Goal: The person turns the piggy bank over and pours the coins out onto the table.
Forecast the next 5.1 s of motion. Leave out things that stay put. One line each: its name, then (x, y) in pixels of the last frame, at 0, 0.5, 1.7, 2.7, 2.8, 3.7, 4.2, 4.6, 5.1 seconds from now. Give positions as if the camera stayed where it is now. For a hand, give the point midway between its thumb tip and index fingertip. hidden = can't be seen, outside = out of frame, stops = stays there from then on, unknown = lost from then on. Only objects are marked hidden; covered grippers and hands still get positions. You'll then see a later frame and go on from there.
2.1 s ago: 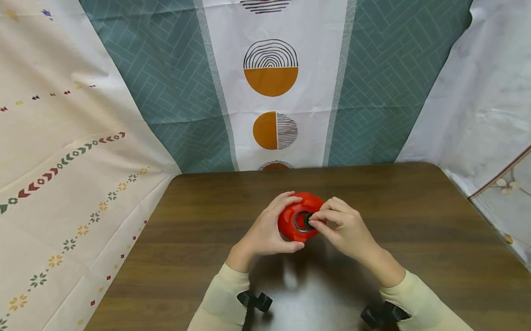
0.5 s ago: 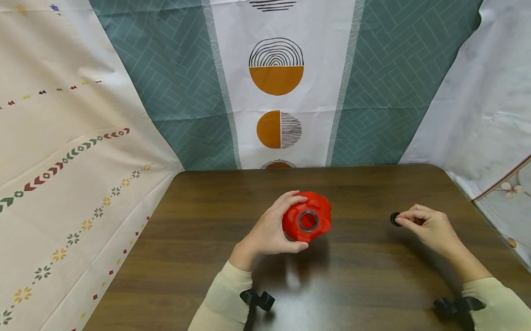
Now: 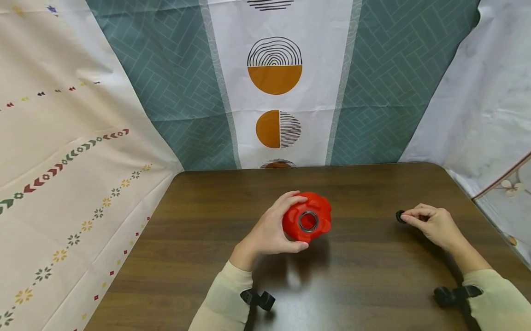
right hand: (402, 218) (398, 218) (396, 219) (365, 204) (353, 205) (315, 202) stops

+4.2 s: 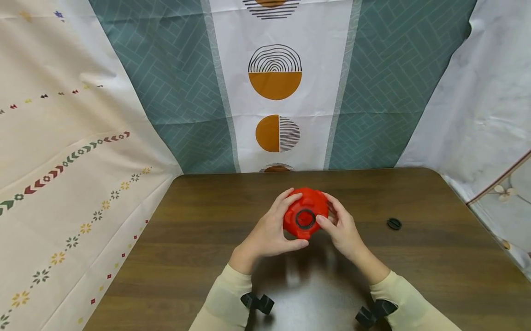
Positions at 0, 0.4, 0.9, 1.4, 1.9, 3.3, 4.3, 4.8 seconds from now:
left hand: (303, 219) (303, 218) (300, 219) (301, 213) (297, 209) (296, 206) (295, 209) (295, 211)
right hand: (316, 205) (317, 205) (315, 207) (311, 210) (305, 216) (314, 208) (310, 210) (310, 212)

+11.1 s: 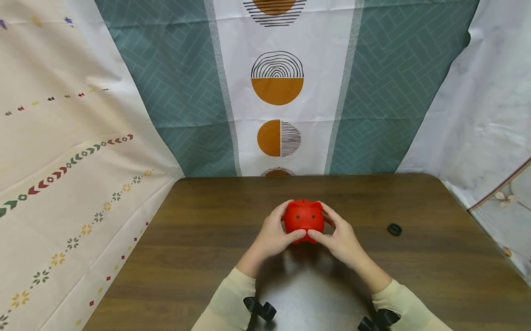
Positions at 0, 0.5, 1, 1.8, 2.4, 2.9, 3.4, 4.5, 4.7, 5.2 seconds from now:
red piggy bank: (304, 221) (305, 219) (307, 210) (308, 208) (303, 222) (304, 215) (308, 203) (306, 215) (305, 216) (307, 211)

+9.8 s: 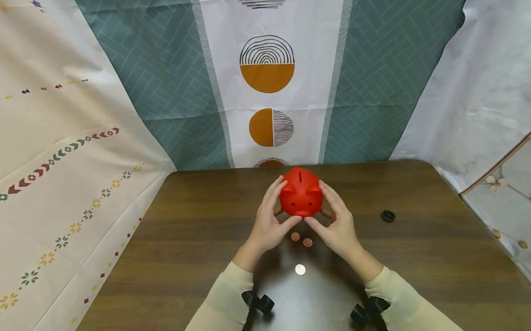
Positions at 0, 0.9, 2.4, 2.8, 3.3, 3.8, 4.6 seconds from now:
red piggy bank: (301, 192) (300, 204) (301, 194) (298, 206) (298, 201) (302, 190) (303, 190)

